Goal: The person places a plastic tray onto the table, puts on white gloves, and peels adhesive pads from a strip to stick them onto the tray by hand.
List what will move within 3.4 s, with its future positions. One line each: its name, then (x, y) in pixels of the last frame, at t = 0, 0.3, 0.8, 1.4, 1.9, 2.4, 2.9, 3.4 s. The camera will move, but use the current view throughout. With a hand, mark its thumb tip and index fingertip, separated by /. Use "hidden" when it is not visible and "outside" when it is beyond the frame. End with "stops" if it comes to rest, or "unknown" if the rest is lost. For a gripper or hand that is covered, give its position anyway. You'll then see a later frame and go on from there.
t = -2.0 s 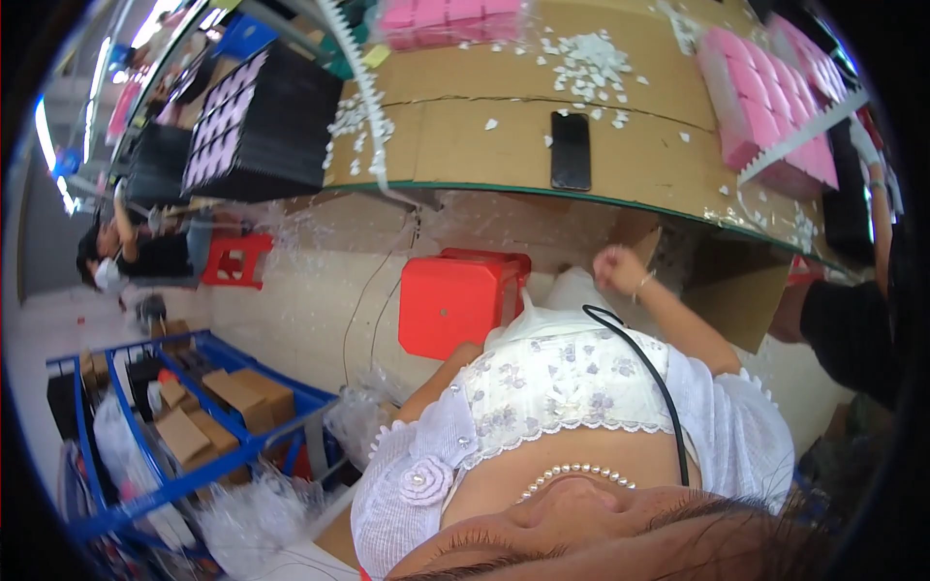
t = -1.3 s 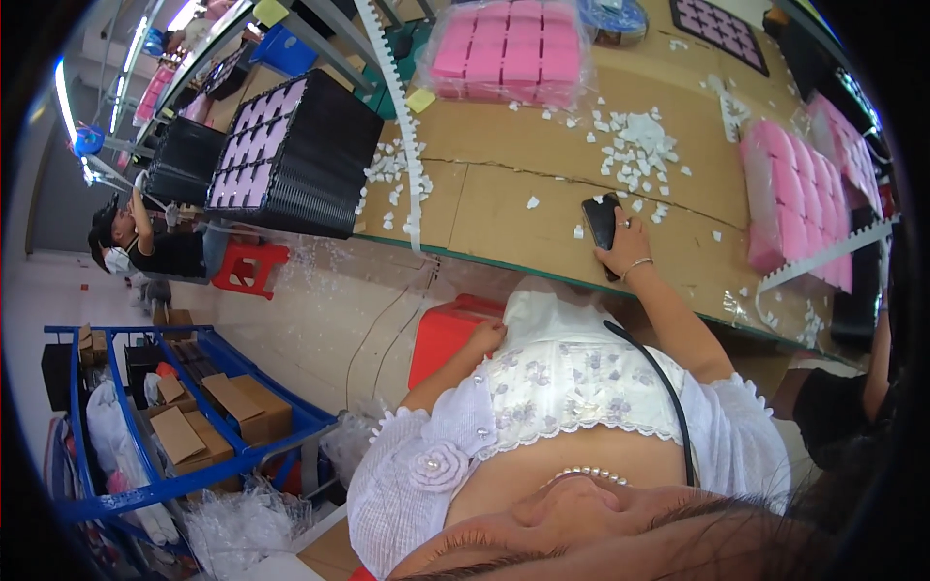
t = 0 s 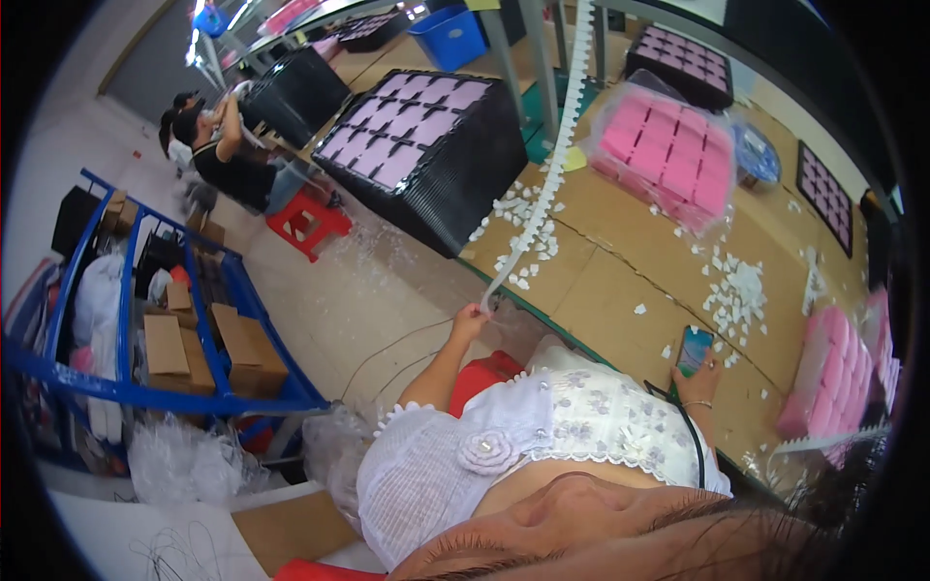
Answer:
white strip of adhesive pads: (555, 174) (505, 170) (546, 147) (554, 144) (554, 150) (539, 108) stops
left hand: (488, 317)/(486, 313) (440, 299)/(439, 293) (447, 283)/(445, 276) (460, 284)/(463, 279) (448, 282)/(453, 270) (465, 254)/(478, 243) (536, 241)/(552, 227) (568, 76)/(574, 61)
right hand: (678, 373)/(711, 347) (683, 359)/(714, 337) (660, 297)/(673, 270) (600, 267)/(607, 241) (655, 246)/(666, 229) (809, 204)/(807, 195) (846, 230)/(842, 217) (870, 185)/(864, 175)

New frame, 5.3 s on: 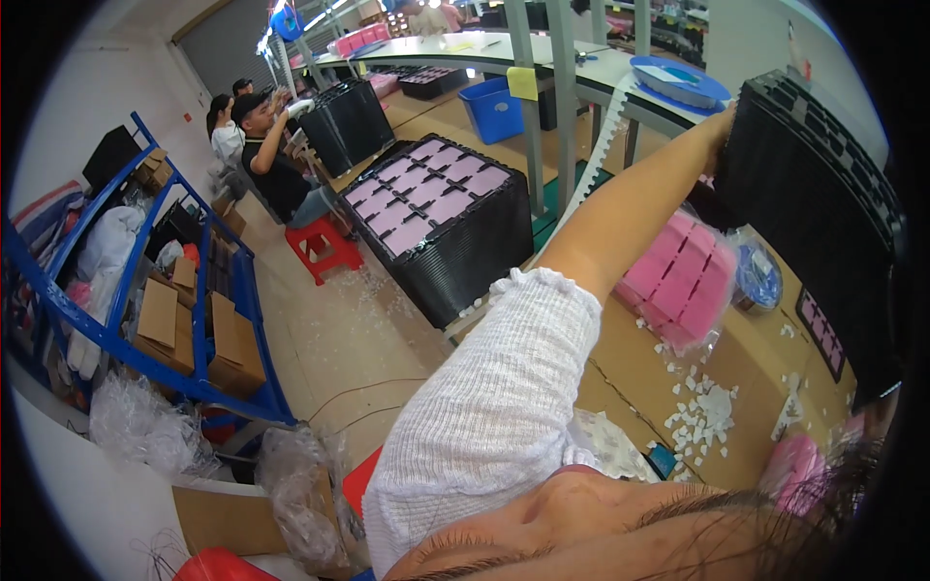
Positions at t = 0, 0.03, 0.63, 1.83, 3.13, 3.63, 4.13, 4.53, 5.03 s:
white strip of adhesive pads: (589, 174) (589, 174) (589, 174) (589, 174) (589, 174) (498, 247) (491, 262) (503, 253) (483, 227)
stack of empty black plastic trays: (814, 211) (814, 210) (811, 278) (590, 380) (591, 372) stops
left hand: (735, 105)/(766, 145) (735, 105)/(765, 144) (704, 161)/(739, 212) (497, 313)/(515, 331) (502, 306)/(501, 282) (518, 306)/(519, 291) (502, 307)/(501, 304) (506, 313)/(507, 312) (498, 296)/(497, 295)

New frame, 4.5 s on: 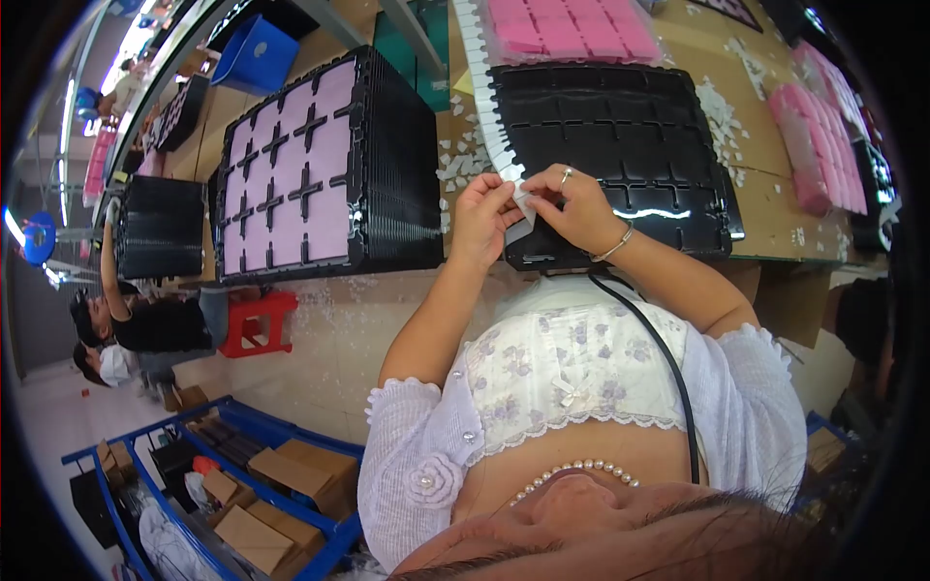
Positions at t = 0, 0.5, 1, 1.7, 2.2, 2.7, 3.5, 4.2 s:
white strip of adhesive pads: (487, 113) (426, 117) (408, 138) (420, 135) (425, 130) (421, 125) (411, 125) (423, 117)
small white adhesive pad: (522, 195) hidden hidden (525, 94) (522, 95) (521, 102) (525, 92) (519, 107)
left hand: (505, 185)/(504, 183) (471, 180)/(468, 181) (460, 205)/(457, 205) (467, 204)/(464, 203) (470, 198)/(468, 198) (468, 202)/(463, 202) (459, 208)/(457, 208) (449, 200)/(446, 197)
right hand: (535, 204)/(529, 191) (506, 189)/(508, 185) (524, 95)/(522, 92) (524, 89)/(528, 88) (522, 87)/(524, 84) (530, 105)/(534, 103) (527, 83)/(527, 82) (523, 100)/(527, 98)

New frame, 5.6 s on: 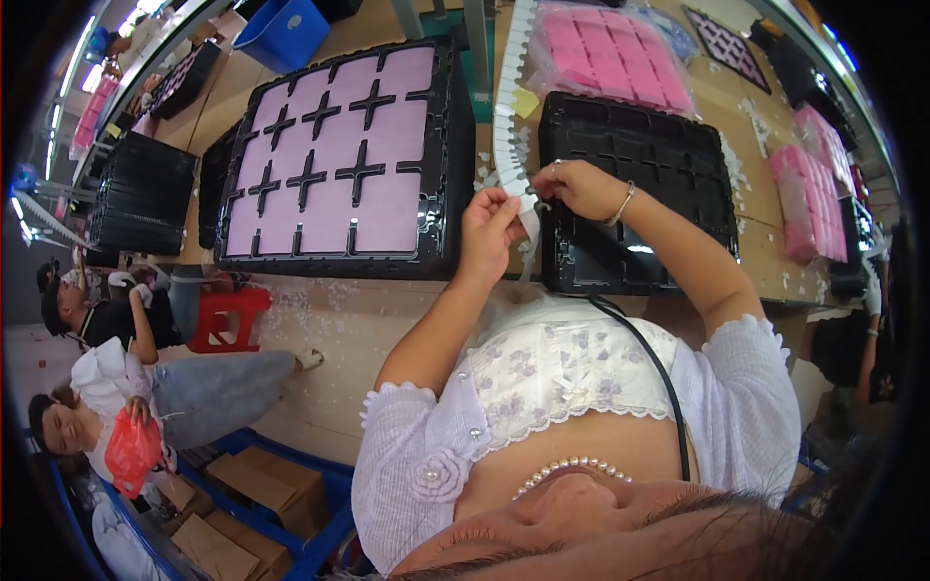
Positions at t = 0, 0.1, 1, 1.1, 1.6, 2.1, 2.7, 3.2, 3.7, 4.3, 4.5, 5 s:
white strip of adhesive pads: (503, 123) (497, 127) (522, 90) (521, 80) (516, 84) (579, 93) stops
white gloves: hidden hidden hidden hidden (232, 294) (232, 294) (232, 294) (584, 236) (557, 252) (535, 278) (533, 274) (550, 229)
small white adhesive pad: hidden hidden (575, 261) (607, 245) (599, 223) (638, 200) (720, 145) (710, 154) (704, 153) (705, 152) (703, 153) (715, 157)
left hand: (513, 199)/(509, 198) (510, 196)/(505, 195) (541, 196)/(544, 196) (541, 198)/(545, 198) (507, 216)/(509, 205) (561, 235)/(471, 190) (638, 224)/(633, 181) (614, 230)/(612, 199) (630, 241)/(627, 213) (623, 268)/(619, 240) (620, 265)/(612, 234) (613, 242)/(604, 198)
right hand: (550, 193)/(540, 185) (541, 194)/(534, 181) (591, 251)/(591, 251) (617, 238)/(617, 236) (609, 213)/(609, 210) (642, 197)/(642, 193) (719, 142)/(716, 138) (707, 154)/(705, 151) (702, 150)/(701, 149) (702, 154)/(699, 144) (700, 148)/(705, 138) (666, 172)/(659, 166)

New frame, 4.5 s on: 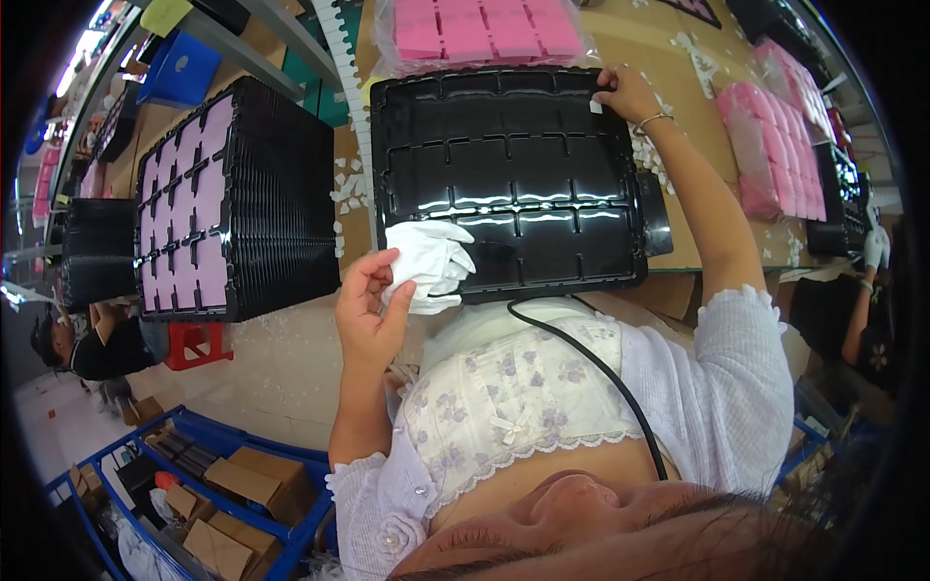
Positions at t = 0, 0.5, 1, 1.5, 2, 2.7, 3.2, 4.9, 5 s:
white gloves: (427, 264) (430, 219) (467, 197) (476, 235) (535, 287) (577, 310) (618, 316) (567, 275) (561, 277)
left hand: (413, 287)/(395, 255) (397, 264)/(391, 211) (381, 250)/(379, 232) (453, 252)/(432, 252) (516, 320)/(512, 305) (591, 292)/(594, 278) (562, 320)/(581, 298) (510, 297)/(519, 294) (508, 292)/(518, 293)
right hand: (597, 100)/(604, 85) (497, 150)/(494, 142) (451, 178)/(454, 169) (469, 295)/(487, 283) (545, 336)/(552, 328) (590, 344)/(599, 322) (651, 384)/(656, 348) (583, 377)/(642, 321) (593, 371)/(644, 325)

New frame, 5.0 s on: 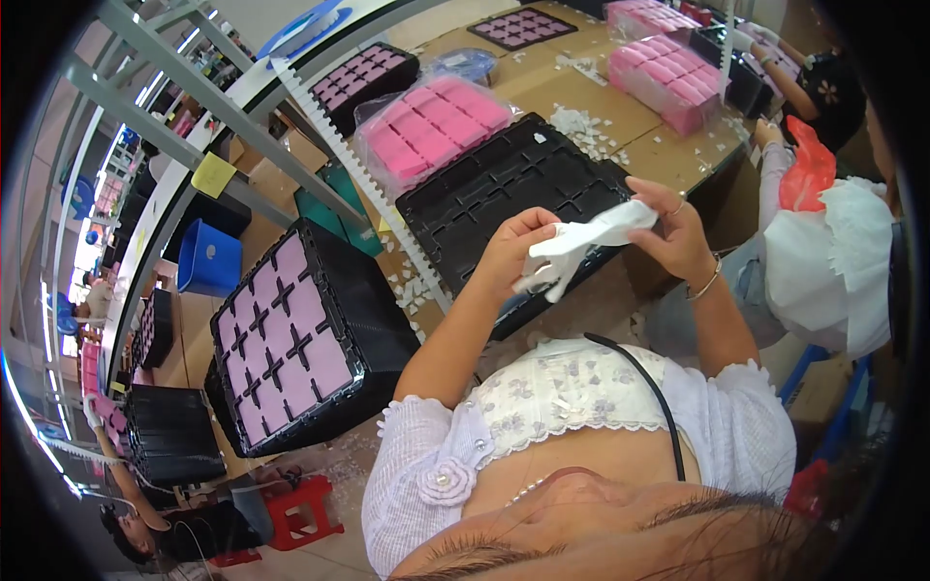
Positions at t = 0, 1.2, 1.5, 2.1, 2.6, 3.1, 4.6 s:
white gloves: (587, 241) (559, 233) (556, 272) (426, 318) (473, 340) (453, 365) (544, 230)
left hand: (553, 229)/(559, 228) (560, 214)/(562, 186) (561, 259)/(551, 232) (377, 336)/(379, 324) (460, 310)/(444, 310) (445, 335)/(443, 332) (528, 201)/(527, 204)
right hand: (630, 236)/(627, 186) (614, 293)/(606, 289) (570, 242)/(564, 229) (459, 301)/(441, 265) (461, 301)/(458, 292) (435, 302)/(436, 295) (587, 76)/(582, 72)

